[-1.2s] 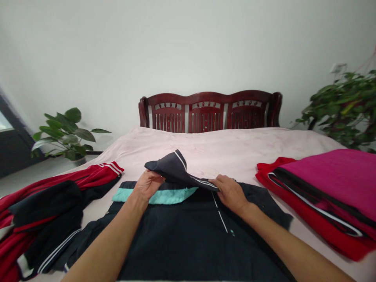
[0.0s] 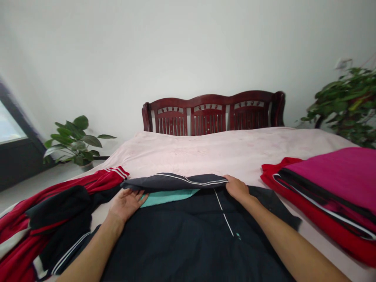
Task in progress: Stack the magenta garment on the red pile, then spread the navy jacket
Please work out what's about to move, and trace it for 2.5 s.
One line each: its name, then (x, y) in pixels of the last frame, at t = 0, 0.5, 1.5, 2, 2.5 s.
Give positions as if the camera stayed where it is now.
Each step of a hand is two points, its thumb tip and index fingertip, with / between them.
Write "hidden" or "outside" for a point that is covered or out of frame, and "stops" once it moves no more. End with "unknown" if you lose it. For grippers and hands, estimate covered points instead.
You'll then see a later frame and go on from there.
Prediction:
left hand: (132, 190)/(132, 186) (121, 177)/(125, 170) unknown
right hand: (229, 183)/(221, 179) (221, 189)/(210, 180) (223, 182)/(227, 191) (227, 183)/(230, 191) (235, 191)/(228, 185)

